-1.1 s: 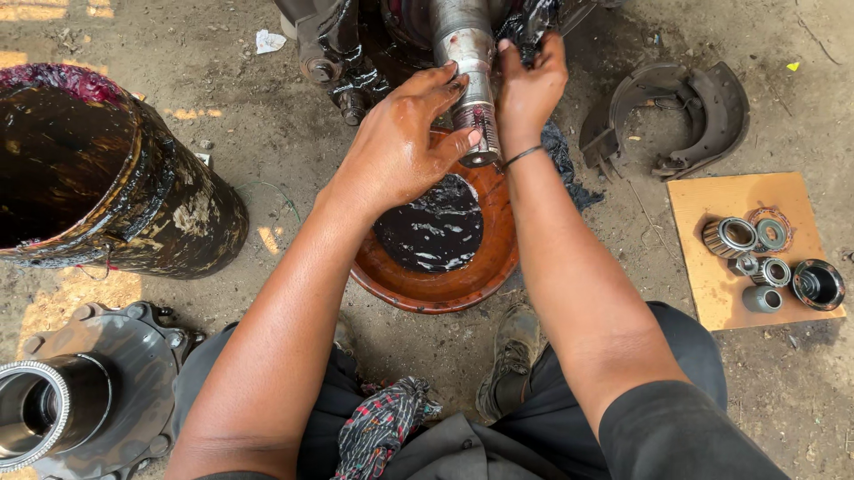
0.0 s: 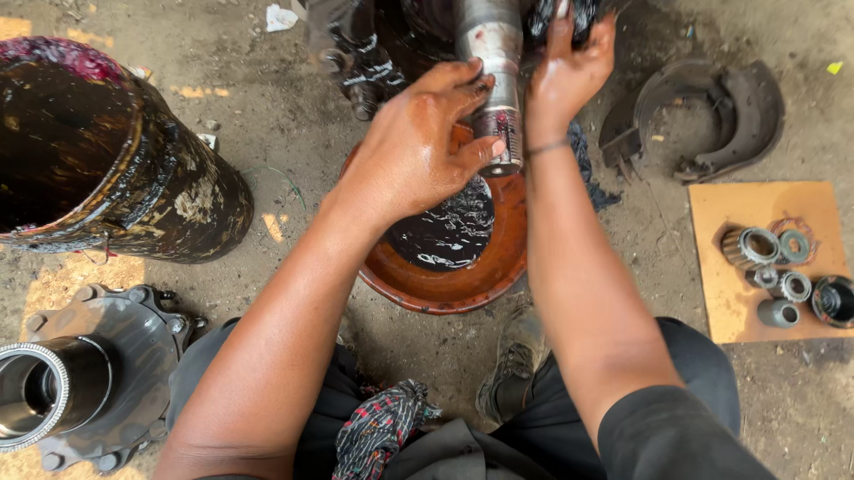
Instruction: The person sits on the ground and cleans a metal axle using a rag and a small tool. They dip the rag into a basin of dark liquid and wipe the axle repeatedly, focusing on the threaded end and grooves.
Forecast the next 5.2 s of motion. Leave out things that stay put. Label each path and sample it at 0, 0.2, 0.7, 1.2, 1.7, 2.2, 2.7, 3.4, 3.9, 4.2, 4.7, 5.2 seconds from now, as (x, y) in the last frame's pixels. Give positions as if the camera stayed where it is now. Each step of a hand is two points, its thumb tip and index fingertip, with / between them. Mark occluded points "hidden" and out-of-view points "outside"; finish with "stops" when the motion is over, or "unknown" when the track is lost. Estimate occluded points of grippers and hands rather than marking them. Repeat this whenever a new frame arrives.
dark oil-soaked wiping rag: (558, 19) (556, 36) (548, 39) (536, 42) (543, 39) (543, 38) (542, 42) (542, 44) (543, 49) (545, 49) (543, 49) (551, 33)
left hand: (491, 151)/(478, 89) (495, 151)/(481, 85) (492, 142)/(477, 92) (493, 145)/(487, 109) (494, 150)/(479, 114) (493, 151)/(486, 129) (494, 151)/(489, 130) (494, 152)/(490, 132) stops
right hand: (563, 11)/(575, 16) (558, 29)/(569, 32) (570, 23)/(574, 31) (550, 32)/(556, 47) (548, 36)/(548, 53) (553, 34)/(552, 46) (551, 37)/(555, 51) (551, 39)/(550, 51) (539, 50)/(543, 59) (541, 53)/(542, 56) (538, 54)/(540, 62) (551, 40)/(555, 46)

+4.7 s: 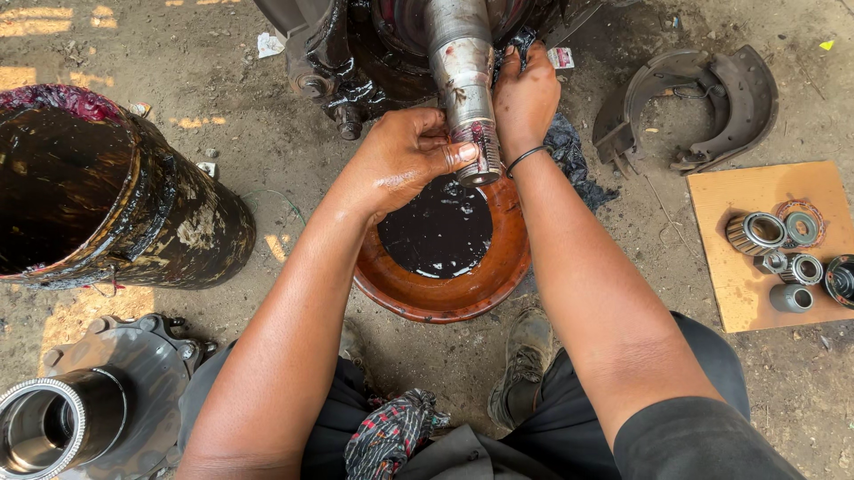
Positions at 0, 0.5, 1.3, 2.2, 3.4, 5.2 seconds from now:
dark oil-soaked wiping rag: (518, 45) (525, 29) (522, 47) hidden (509, 54) hidden
right hand: (514, 50)/(517, 58) (526, 36)/(531, 41) (491, 65)/(503, 72) unknown

